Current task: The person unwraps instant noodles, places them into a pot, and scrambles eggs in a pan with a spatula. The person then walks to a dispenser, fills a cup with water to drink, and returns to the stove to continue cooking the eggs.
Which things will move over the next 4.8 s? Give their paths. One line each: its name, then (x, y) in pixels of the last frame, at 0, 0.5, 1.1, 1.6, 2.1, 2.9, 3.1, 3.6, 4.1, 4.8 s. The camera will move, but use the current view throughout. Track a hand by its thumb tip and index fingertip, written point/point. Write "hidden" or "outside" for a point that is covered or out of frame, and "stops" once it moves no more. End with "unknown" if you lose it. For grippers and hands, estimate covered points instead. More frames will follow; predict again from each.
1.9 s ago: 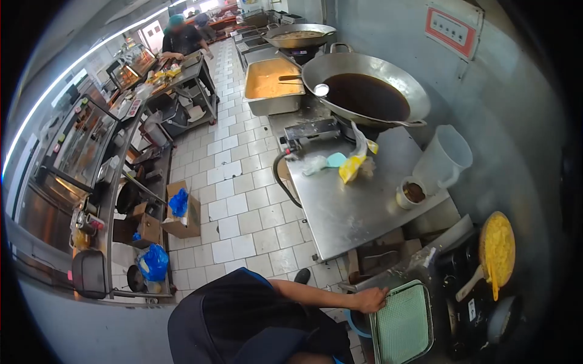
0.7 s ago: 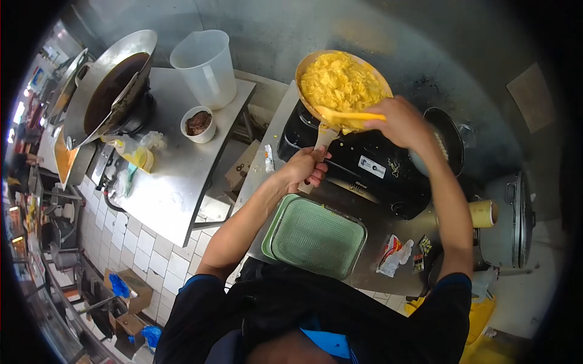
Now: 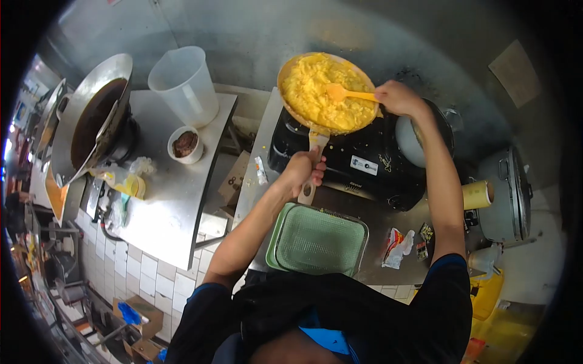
orange spatula: (353, 94) (352, 69) (342, 75) (331, 81) (329, 77) (375, 103) (369, 76) (330, 82) (351, 88) (348, 81)
right hand: (378, 96)/(380, 98) (368, 74)/(368, 72) (347, 109)/(349, 109) (350, 78)/(354, 76) (340, 67)/(347, 69) (391, 101)/(391, 98) (378, 77)/(381, 72) (349, 86)/(346, 82) (367, 79)/(374, 80) (365, 73)/(365, 73)

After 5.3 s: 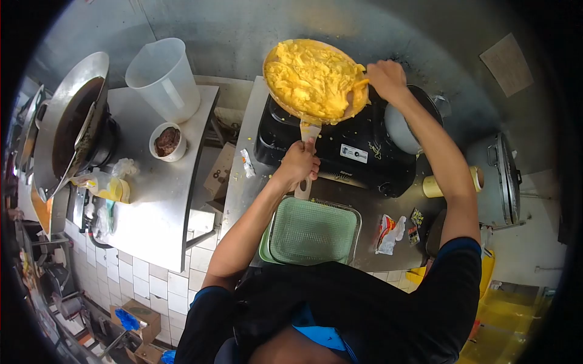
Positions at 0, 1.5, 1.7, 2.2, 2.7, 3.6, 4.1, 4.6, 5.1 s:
orange spatula: (361, 84) (290, 75) (328, 99) (333, 100) (339, 102) (368, 82) (371, 89) (305, 55) (328, 73)
right hand: (373, 73)/(375, 74) (315, 81)/(313, 73) (342, 112)/(342, 106) (346, 84)/(351, 86) (354, 81)/(357, 83) (385, 71)/(384, 69) (383, 82)/(387, 80) (328, 51)/(326, 48) (351, 69)/(351, 69)

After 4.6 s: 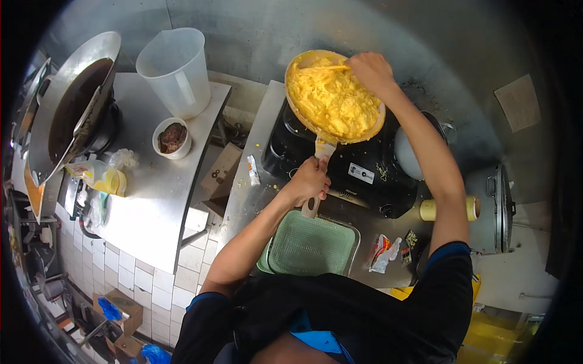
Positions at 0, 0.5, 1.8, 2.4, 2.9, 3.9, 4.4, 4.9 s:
orange spatula: (328, 68) (350, 91) (369, 145) stops
red and white noodle wrapper: (384, 253) (384, 253) (397, 257) (392, 265) (383, 251) (378, 312) (400, 343) (414, 322)
left hand: (329, 153)/(326, 169) (327, 153)/(325, 168) (391, 267)/(404, 256) (391, 276)/(394, 264) (287, 259)/(284, 254) (380, 306)/(388, 304) (375, 309)/(374, 305) (371, 307)/(368, 306)
right hand: (354, 69)/(352, 65) (376, 92)/(375, 92) (396, 265)/(409, 263) (401, 267)/(393, 259) (383, 253)/(391, 245) (396, 302)/(385, 297) (408, 341)/(406, 338) (417, 321)/(418, 321)

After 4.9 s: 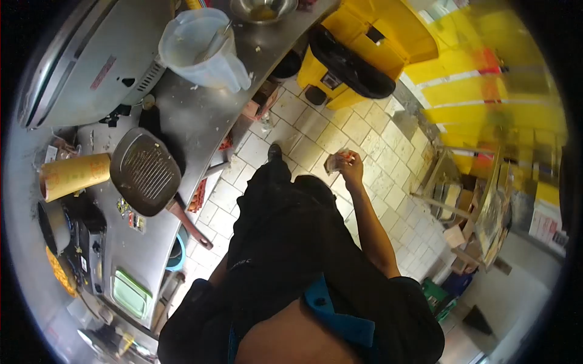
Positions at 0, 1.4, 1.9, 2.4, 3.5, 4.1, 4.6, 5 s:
orange spatula: (69, 285) (69, 285) (69, 285) (69, 285) (57, 269) (57, 293) (45, 252) (59, 285)
left hand: (241, 230)/(240, 230) (321, 279)/(322, 276) (283, 294)/(284, 291) (167, 334)/(170, 330) (82, 302)/(84, 299) stops
right hand: (340, 156)/(345, 149) (285, 249)/(286, 245) (198, 349)/(196, 348) (80, 304)/(74, 297) (51, 268)/(51, 265) (49, 294)/(50, 292) (43, 255)/(42, 250) (58, 287)/(58, 283)

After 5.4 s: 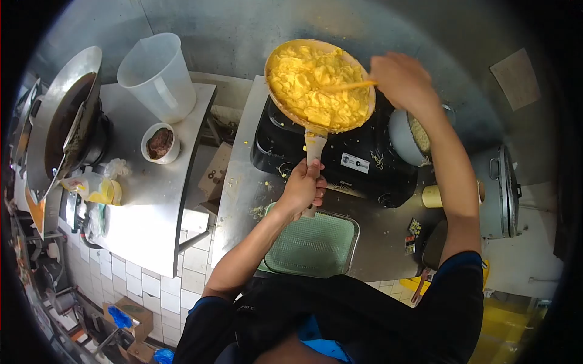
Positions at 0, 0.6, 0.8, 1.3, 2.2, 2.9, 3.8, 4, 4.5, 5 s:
orange spatula: (348, 86) (343, 110) (340, 73) (340, 62) (339, 47) hidden (342, 74) (355, 108) (364, 105) (368, 95)
right hand: (371, 77)/(373, 80) (371, 96)/(371, 96) (362, 62)/(361, 65) (377, 72)/(378, 73) (353, 40)/(355, 36) (301, 93)/(303, 93) (365, 67)/(364, 66) (386, 95)/(382, 92) (391, 86)/(390, 81) (398, 85)/(401, 84)

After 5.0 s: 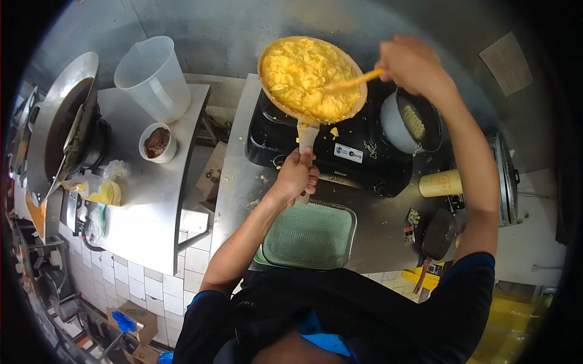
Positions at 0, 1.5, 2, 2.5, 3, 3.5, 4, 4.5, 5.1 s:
orange spatula: (353, 82) (325, 74) (302, 104) (357, 86) (300, 77) (366, 59) (356, 68) (343, 80) hidden
right hand: (383, 71)/(385, 70) (342, 68)/(341, 68) (331, 99)/(329, 99) (378, 89)/(384, 86) (314, 79)/(320, 80) (386, 67)/(390, 67) (338, 73)/(337, 68) (362, 67)/(366, 70) (350, 73)/(350, 73)

